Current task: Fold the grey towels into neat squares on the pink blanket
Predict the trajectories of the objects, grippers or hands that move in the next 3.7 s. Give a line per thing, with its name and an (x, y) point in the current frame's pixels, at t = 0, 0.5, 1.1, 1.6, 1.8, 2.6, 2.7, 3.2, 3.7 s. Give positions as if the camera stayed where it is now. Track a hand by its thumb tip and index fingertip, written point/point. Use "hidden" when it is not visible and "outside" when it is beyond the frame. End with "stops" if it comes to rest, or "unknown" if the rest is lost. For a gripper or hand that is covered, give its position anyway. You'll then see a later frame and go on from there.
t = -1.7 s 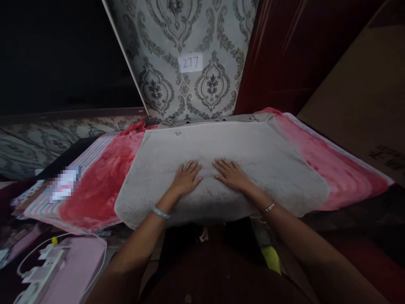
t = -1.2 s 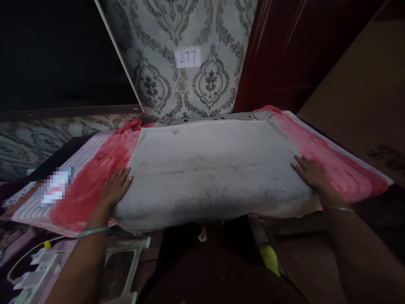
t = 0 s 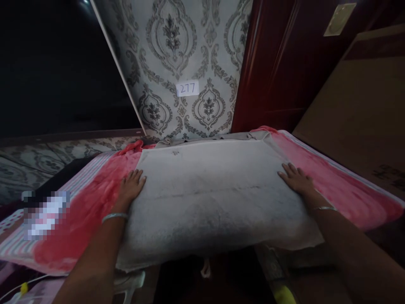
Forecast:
left hand: (151, 179)/(146, 172) (150, 172)/(146, 171) (207, 170)/(208, 162) (166, 157)/(164, 151) (157, 155)/(152, 151) (204, 153)/(203, 147) (201, 153)/(201, 146) (155, 152)/(155, 147) (165, 153)/(161, 151)
right hand: (277, 171)/(280, 165) (278, 170)/(281, 164) (214, 168)/(210, 161) (249, 152)/(249, 147) (259, 151)/(262, 147) (204, 153)/(201, 147) (207, 152)/(205, 146) (255, 146)/(255, 142) (248, 147)/(249, 147)

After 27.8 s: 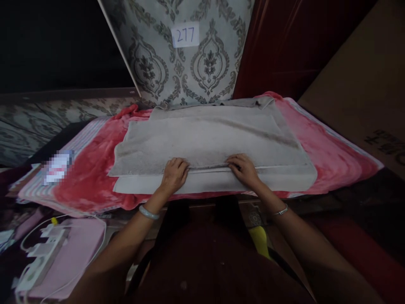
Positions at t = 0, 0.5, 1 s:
left hand: (187, 168)/(189, 167) (186, 171)/(189, 169) (173, 171)/(173, 160)
right hand: (229, 164)/(223, 164) (229, 167)/(226, 168) (225, 174)/(220, 162)

